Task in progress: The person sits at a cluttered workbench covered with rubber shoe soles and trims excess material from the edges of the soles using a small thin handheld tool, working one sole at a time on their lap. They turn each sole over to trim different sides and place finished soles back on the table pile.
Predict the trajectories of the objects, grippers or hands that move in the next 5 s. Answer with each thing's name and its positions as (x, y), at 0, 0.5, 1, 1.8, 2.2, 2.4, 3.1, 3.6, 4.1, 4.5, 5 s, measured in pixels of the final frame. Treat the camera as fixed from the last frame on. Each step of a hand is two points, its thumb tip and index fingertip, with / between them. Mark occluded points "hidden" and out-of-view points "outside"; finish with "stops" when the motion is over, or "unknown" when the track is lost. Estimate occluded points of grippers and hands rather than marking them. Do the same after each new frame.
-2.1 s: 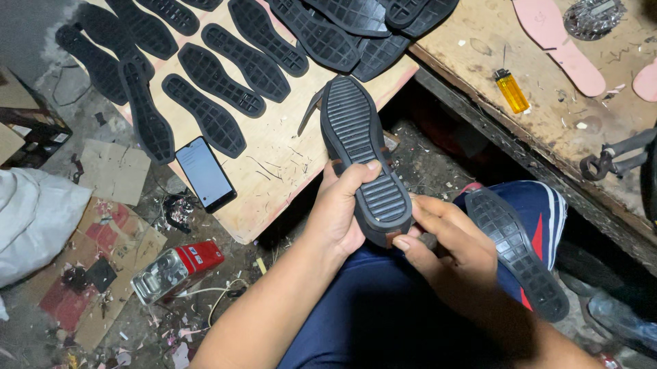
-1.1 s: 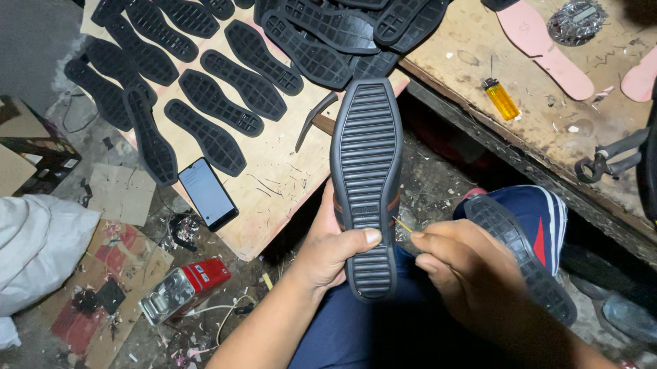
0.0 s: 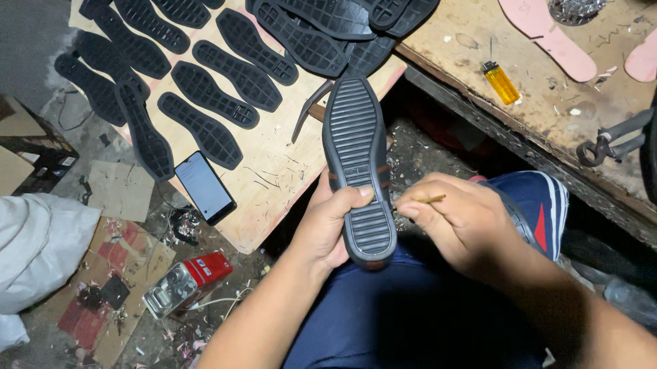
black shoe with ribbed sole: (357, 172) (353, 169) (349, 167) (342, 164) (343, 164) (340, 163) (328, 153) (329, 151) (332, 155) (362, 165) (367, 169)
thin yellowish stick tool: (423, 202) (423, 207) (417, 222) (409, 226) (406, 230) (403, 233) (389, 227) (379, 223) (397, 239) (405, 227) (397, 228)
left hand: (368, 193)/(365, 154) (360, 179)/(364, 155) (357, 176)/(357, 154) (352, 172)/(354, 150) (356, 172)/(346, 150) (355, 171)/(333, 148) (356, 168)/(307, 141) (363, 172)/(309, 142) (357, 175)/(308, 142) (387, 208)/(339, 151) (391, 214)/(347, 153)
right hand: (410, 209)/(407, 207) (410, 218)/(409, 218) (405, 231)/(402, 229) (399, 234)/(394, 231) (392, 240)/(388, 231) (391, 243)/(388, 231) (380, 241)/(374, 223) (370, 235)/(363, 217) (393, 250)/(391, 238) (401, 234)/(393, 215) (401, 235)/(394, 223)

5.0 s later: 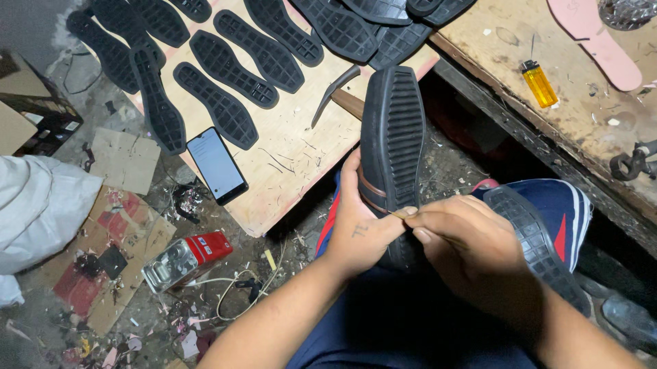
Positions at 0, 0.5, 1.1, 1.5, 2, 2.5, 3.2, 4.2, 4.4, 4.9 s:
black shoe with ribbed sole: (393, 162) (382, 169) (386, 169) (429, 181) (436, 182) (383, 193) (378, 193) (419, 170) (429, 175) (435, 178)
thin yellowish stick tool: (423, 227) (421, 225) (419, 222) (512, 154) (524, 160) (444, 187) (438, 175) (567, 185) (477, 219) (454, 211)
left hand: (414, 211)/(373, 143) (381, 218)/(389, 156) (391, 224)/(383, 152) (413, 247)/(407, 153) (404, 250)/(408, 153) (365, 242)/(371, 166) (365, 243)/(367, 169) (436, 182)/(430, 150) (441, 183)/(435, 154) (445, 186)/(439, 158)
right hand: (426, 234)/(421, 221) (449, 242)/(439, 216) (427, 252)/(431, 233) (482, 160)/(492, 116) (478, 168)/(510, 111) (406, 200)/(424, 153) (403, 188)/(411, 149) (519, 195)/(502, 172) (469, 222)/(468, 207) (446, 214)/(446, 202)

